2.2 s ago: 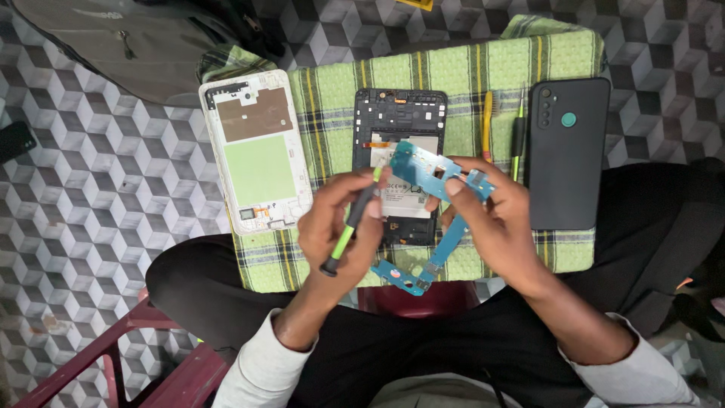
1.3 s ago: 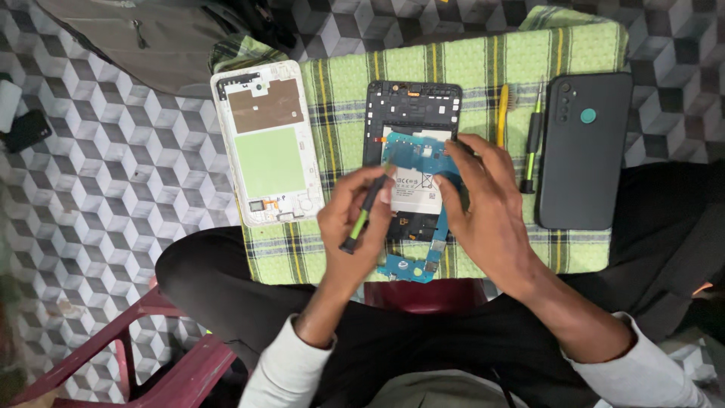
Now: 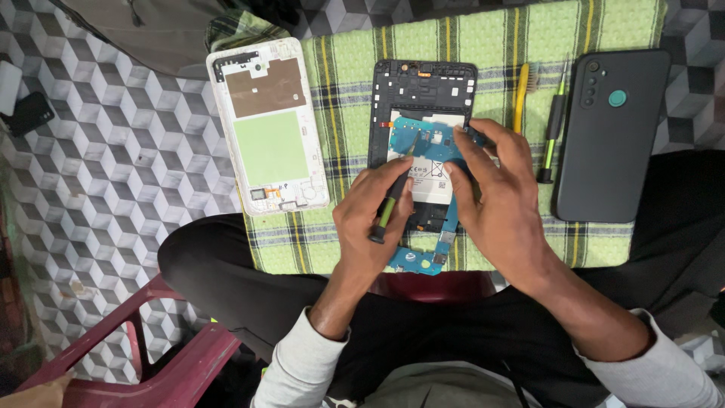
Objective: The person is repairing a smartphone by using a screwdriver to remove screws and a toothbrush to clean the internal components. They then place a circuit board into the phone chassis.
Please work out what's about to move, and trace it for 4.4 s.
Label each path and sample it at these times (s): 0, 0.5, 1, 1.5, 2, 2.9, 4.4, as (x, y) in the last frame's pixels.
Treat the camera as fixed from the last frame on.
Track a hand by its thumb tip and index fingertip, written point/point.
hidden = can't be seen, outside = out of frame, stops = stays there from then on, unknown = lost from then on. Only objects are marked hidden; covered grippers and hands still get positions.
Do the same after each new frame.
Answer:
black and green screwdriver: (392, 198) (390, 198) (376, 194) (378, 191) (369, 191) (374, 190) (365, 191)
left hand: (410, 185)/(408, 159) (408, 185)/(412, 158) (400, 177)/(392, 153) (401, 176)/(394, 150) (389, 175)/(384, 152) (393, 175)/(389, 150) (380, 172)/(379, 150)

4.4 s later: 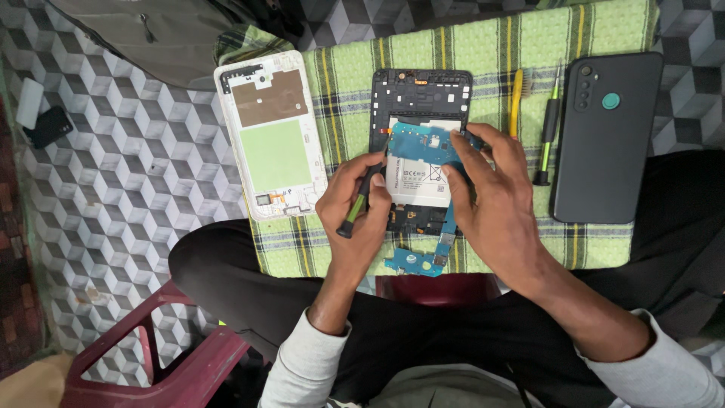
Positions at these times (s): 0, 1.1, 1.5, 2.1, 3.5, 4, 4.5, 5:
left hand: (377, 177)/(375, 155) (379, 176)/(376, 156) (376, 175)/(374, 155) (378, 177)/(376, 155) (367, 187)/(369, 170) stops

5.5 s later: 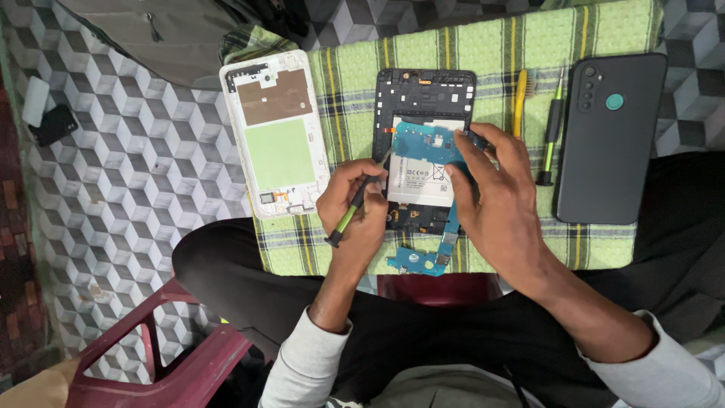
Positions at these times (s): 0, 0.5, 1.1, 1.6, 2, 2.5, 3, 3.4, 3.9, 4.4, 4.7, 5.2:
black and green screwdriver: (356, 203) (360, 198) (359, 197) (364, 200) (389, 203) (401, 207) (409, 207) (406, 204) (401, 202) stops
left hand: (372, 181)/(375, 166) (376, 178)/(378, 161) (375, 178)/(378, 160) (383, 180)/(377, 159) (408, 184)/(398, 168) (412, 186)/(404, 168) (421, 186)/(412, 167) (421, 187)/(413, 167) (418, 185)/(407, 164) stops

